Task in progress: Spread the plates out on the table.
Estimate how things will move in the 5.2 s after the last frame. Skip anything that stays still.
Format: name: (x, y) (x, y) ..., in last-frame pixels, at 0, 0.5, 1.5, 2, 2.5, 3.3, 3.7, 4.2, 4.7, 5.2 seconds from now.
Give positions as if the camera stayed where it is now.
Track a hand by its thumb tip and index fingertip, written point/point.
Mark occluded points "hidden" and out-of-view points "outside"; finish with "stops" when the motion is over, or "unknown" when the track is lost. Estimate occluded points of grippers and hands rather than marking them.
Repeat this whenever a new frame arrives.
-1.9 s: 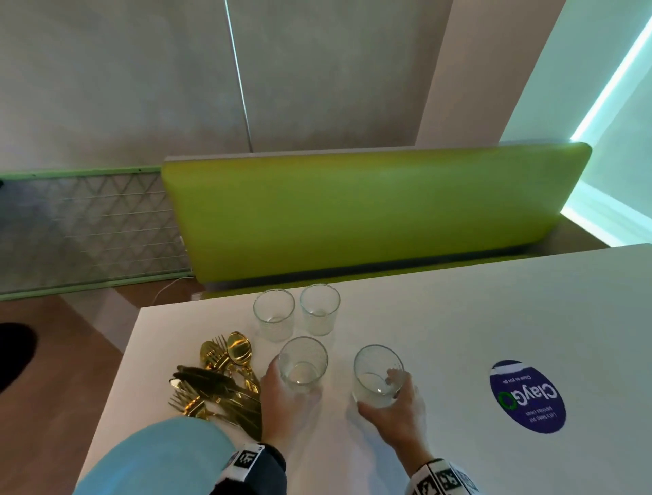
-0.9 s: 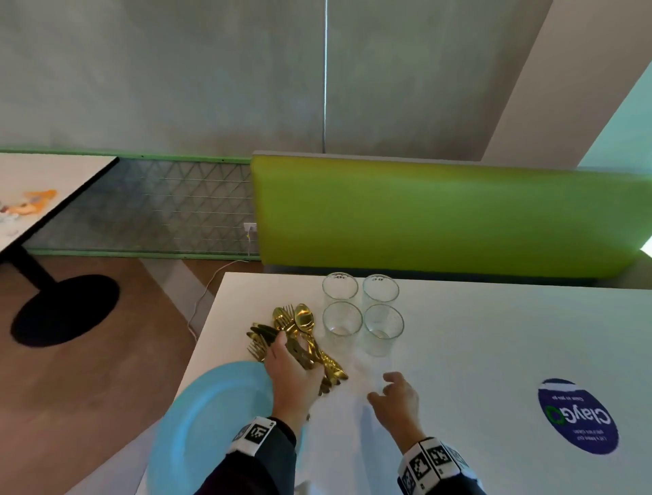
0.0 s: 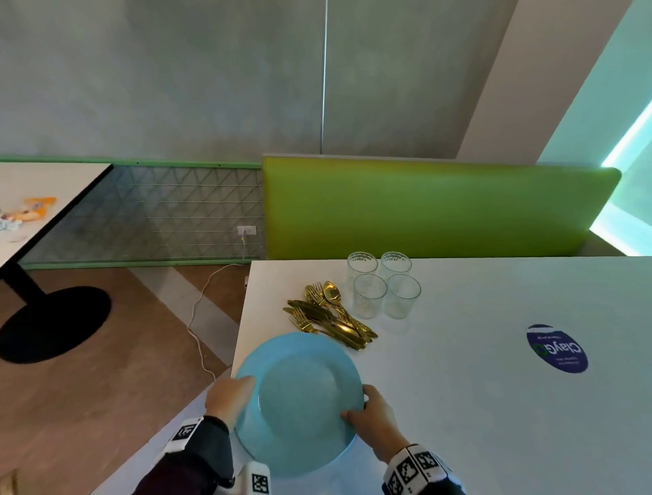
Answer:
light blue plate: (298, 402) (425, 346) (586, 277) (604, 288) (619, 297) (631, 288) stops
light blue plate: hidden hidden (524, 273) (497, 267) (510, 271) (539, 272) (535, 283) (541, 278) (509, 299) (497, 291)
light blue plate: hidden hidden hidden hidden hidden hidden hidden (457, 261) (441, 250) (440, 258)
left hand: (252, 386)/(253, 394) (366, 293)/(389, 314) (507, 245)/(500, 255) (479, 241)/(470, 248) (490, 243)/(479, 248) (505, 244)/(500, 251) (490, 255)/(493, 264) (438, 240)/(430, 248) (417, 233)/(410, 238) (412, 238)/(408, 244)
right hand: (343, 415)/(353, 389) (498, 375)/(498, 351) outside unknown

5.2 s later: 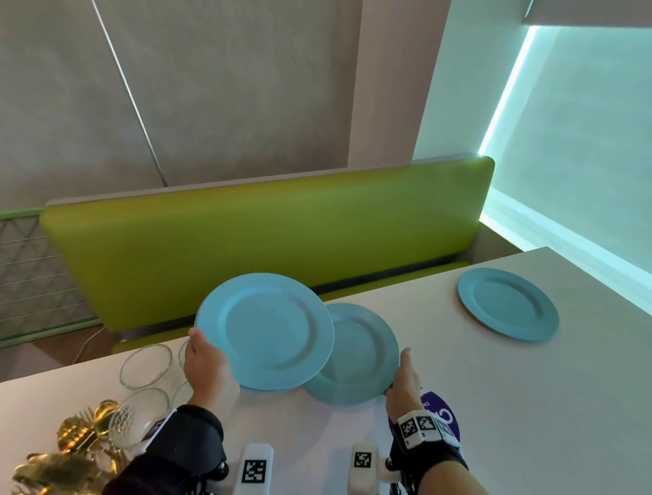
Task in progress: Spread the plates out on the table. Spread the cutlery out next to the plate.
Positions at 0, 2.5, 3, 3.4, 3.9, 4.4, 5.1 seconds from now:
light blue plate: (265, 331) outside outside stops
light blue plate: hidden (446, 384) (466, 438) outside outside outside outside
left hand: (191, 328)/(205, 327) (429, 373)/(421, 367) (431, 416)/(428, 414) outside outside outside outside
right hand: (401, 344)/(382, 353) outside outside outside outside outside outside

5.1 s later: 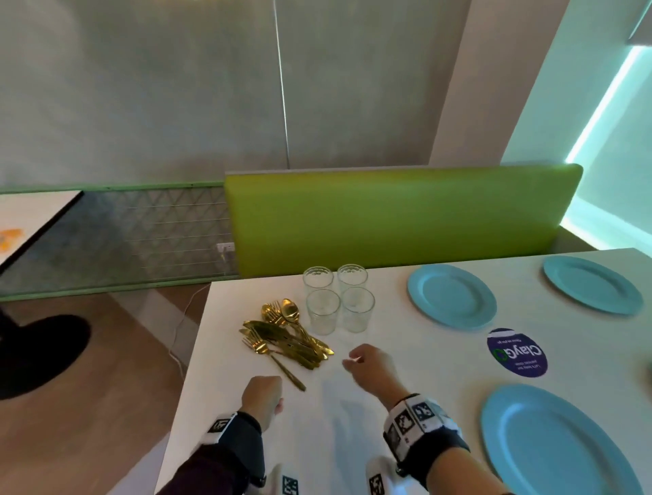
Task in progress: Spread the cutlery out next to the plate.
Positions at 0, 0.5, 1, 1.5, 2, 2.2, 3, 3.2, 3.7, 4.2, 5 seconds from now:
bunch of gold cutlery: (285, 339) (277, 332) (273, 340) (283, 367) (367, 379) (408, 388) (446, 390) (434, 358) (416, 334) (433, 341) (434, 344)
left hand: (276, 385)/(277, 386) (248, 368)/(251, 371) (259, 370)/(260, 371) (300, 366)/(303, 384) (379, 377)/(392, 388) (423, 386)/(435, 396) (461, 385)/(480, 408) (446, 352)/(458, 364) (435, 332)/(436, 338) (453, 339)/(458, 356) (457, 351)/(466, 358)
right hand: (344, 358)/(349, 355) (265, 362)/(299, 322) (270, 352)/(289, 341) (285, 386)/(283, 384) (368, 405)/(364, 389) (432, 409)/(410, 404) (465, 417)/(474, 395) (492, 390)/(448, 418) (458, 373)/(433, 404) (456, 373)/(436, 404) (433, 382)/(437, 359)

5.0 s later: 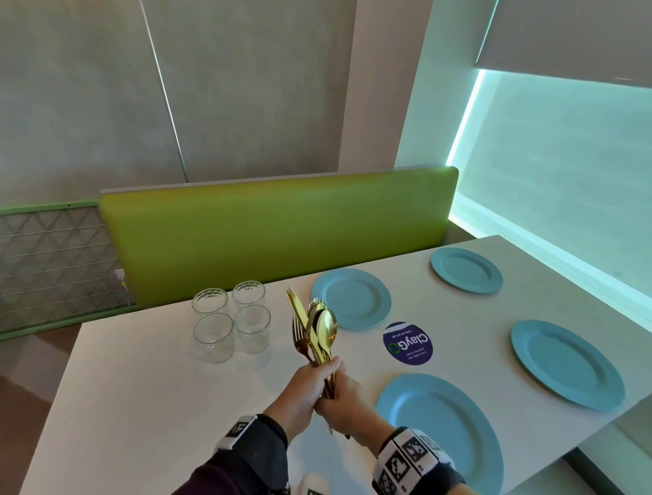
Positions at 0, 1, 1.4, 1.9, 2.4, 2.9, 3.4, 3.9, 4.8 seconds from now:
bunch of gold cutlery: (320, 355) (355, 357) (386, 352) (391, 361) (388, 363) (390, 359) (415, 353) (471, 318) (500, 314)
gold spoon: hidden hidden (467, 358) (481, 405) (477, 402) (488, 392) (500, 380) (515, 366) (515, 366)
gold spoon: hidden hidden hidden hidden hidden hidden hidden (545, 320) (597, 341)
gold spoon: hidden hidden hidden hidden hidden hidden hidden (483, 309) (508, 306)
left hand: (338, 359)/(348, 364) (371, 357)/(375, 363) (400, 353)/(403, 363) (406, 363)/(416, 378) (398, 369)/(409, 377) (403, 364)/(404, 363) (435, 354)/(440, 357) (486, 320)/(488, 321) (512, 318)/(512, 318)
right hand: (316, 396)/(323, 369) (369, 358)/(365, 362) (465, 354)/(468, 362) (486, 402)/(484, 413) (479, 397)/(477, 405) (439, 356)/(440, 363) (430, 354)/(424, 354) (533, 319)/(532, 321) (598, 347)/(593, 348)

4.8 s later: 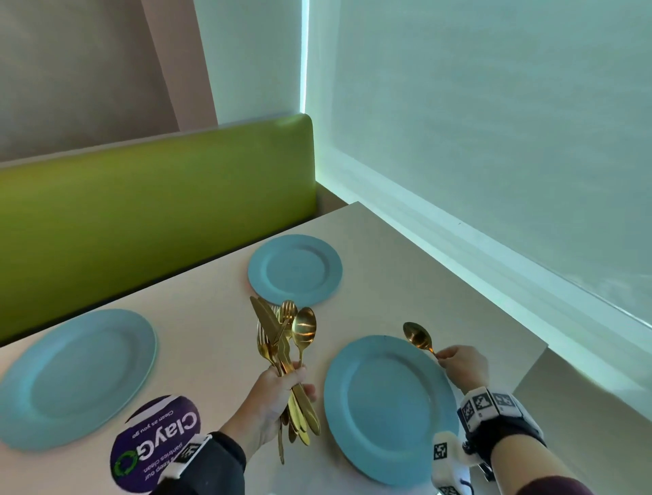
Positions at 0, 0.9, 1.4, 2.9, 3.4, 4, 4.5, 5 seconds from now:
bunch of gold cutlery: (286, 367) (271, 377) (202, 385) (231, 287) (224, 291) (203, 286) (103, 340) (18, 395)
gold spoon: (302, 349) (307, 360) (261, 380) (333, 243) (332, 241) (335, 248) stops
gold spoon: hidden hidden hidden hidden hidden hidden (112, 312) (44, 363)
left hand: (305, 369)/(304, 369) (297, 377)/(298, 377) (222, 386)/(234, 389) (241, 286)/(246, 288) (236, 288)/(241, 292) (209, 285)/(230, 285) (115, 330)/(136, 333) (41, 383)/(59, 395)
right hand: (439, 360)/(435, 360) (365, 335)/(358, 329) (258, 384)/(245, 388) (341, 246)/(334, 250) (336, 239)/(337, 241) (228, 264)/(228, 263) (135, 321)/(125, 327) (65, 369)/(57, 384)

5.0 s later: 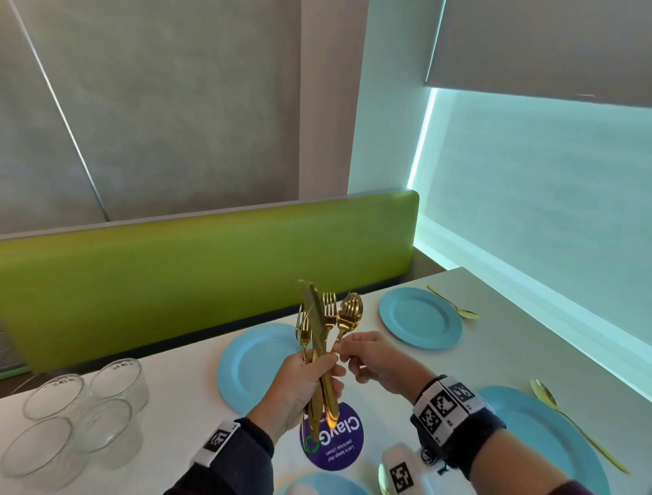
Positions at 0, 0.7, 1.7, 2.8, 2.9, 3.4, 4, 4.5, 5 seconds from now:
bunch of gold cutlery: (319, 357) (296, 371) (263, 347) (257, 347) (256, 347) (250, 371) outside outside outside
gold spoon: (339, 339) (332, 357) (334, 344) (322, 343) stops
gold fork: hidden hidden hidden hidden hidden (268, 350) outside outside outside
left hand: (334, 352)/(339, 363) (306, 367)/(311, 373) (271, 341)/(276, 345) (266, 342)/(271, 347) (264, 341)/(270, 347) (258, 366)/(266, 372) outside outside outside
right hand: (333, 348)/(337, 356) (326, 355)/(336, 364) (329, 334)/(336, 340) (318, 332)/(326, 336) (313, 319)/(319, 328) (261, 356)/(261, 369) outside outside outside

